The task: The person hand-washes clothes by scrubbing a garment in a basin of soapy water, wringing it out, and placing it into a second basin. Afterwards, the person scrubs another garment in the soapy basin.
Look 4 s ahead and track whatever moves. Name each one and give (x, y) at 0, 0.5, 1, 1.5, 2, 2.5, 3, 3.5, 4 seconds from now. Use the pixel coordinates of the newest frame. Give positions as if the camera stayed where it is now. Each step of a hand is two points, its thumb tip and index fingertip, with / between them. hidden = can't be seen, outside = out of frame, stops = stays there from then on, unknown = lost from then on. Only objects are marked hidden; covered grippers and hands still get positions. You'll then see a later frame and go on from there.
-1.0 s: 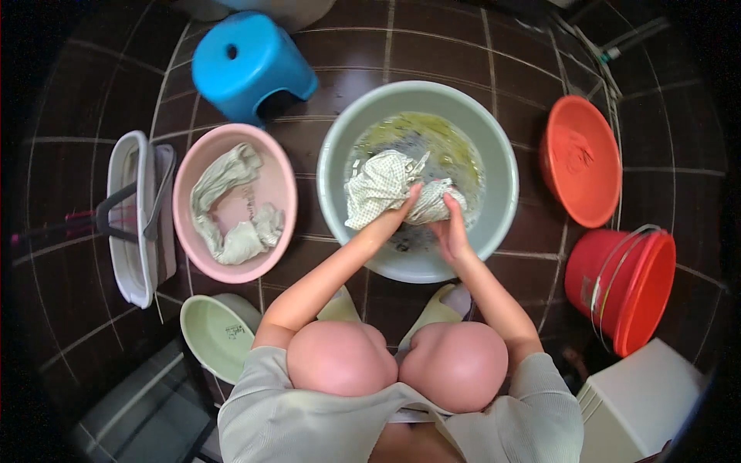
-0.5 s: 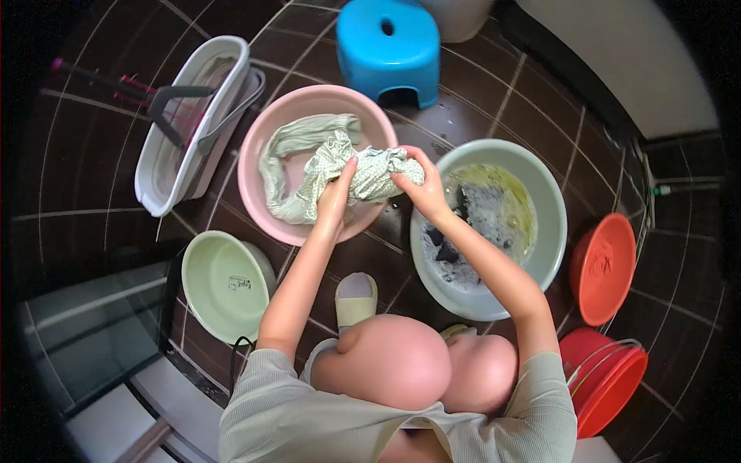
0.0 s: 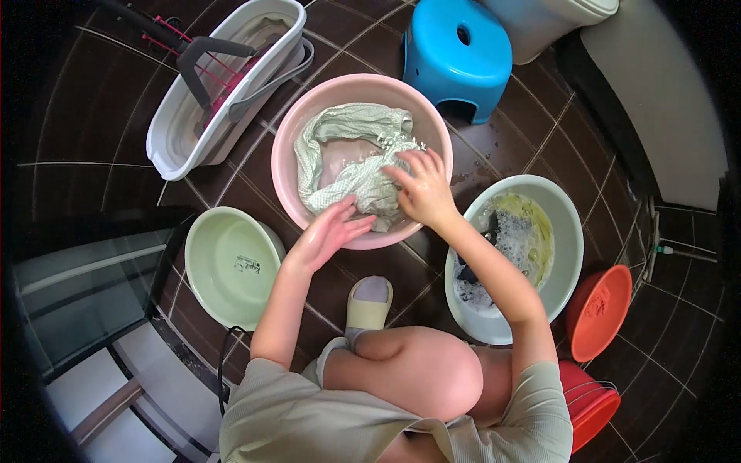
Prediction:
white and green checked garment: (368, 185) (377, 179) (396, 186) stops
black garment: (486, 243) (486, 243) (486, 243) (482, 263) (505, 260) (495, 247) (509, 259) (493, 247) (524, 259)
left hand: (345, 201)/(358, 195) (376, 212)/(372, 192) (481, 229)/(481, 225) (472, 258)/(476, 247) (495, 215)/(503, 202) (471, 240)/(484, 235) (497, 225)/(500, 220) (487, 287)/(500, 269) (503, 256)/(509, 254)
right hand: (408, 185)/(392, 167) (395, 194)/(385, 179) (495, 238)/(494, 229) (490, 266)/(498, 256) (527, 263)/(531, 255) (479, 282)/(485, 271) (536, 261)/(534, 254) (508, 291)/(511, 276) (545, 272)/(548, 264)

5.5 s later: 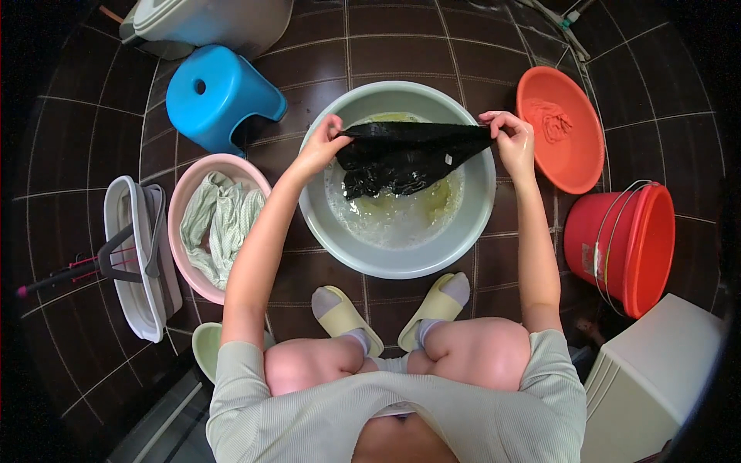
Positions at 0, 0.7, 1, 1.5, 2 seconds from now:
black garment: (403, 154) (388, 164) (396, 162) (390, 161) (392, 170)
left hand: (347, 135)/(344, 128) (323, 145)/(329, 136) (333, 153)/(334, 142) (311, 135)/(312, 124) (366, 175)/(364, 164)
right hand: (496, 132)/(491, 131) (453, 171)/(455, 167) (467, 175)/(461, 160) (482, 152)/(478, 147) (422, 170)/(414, 148)

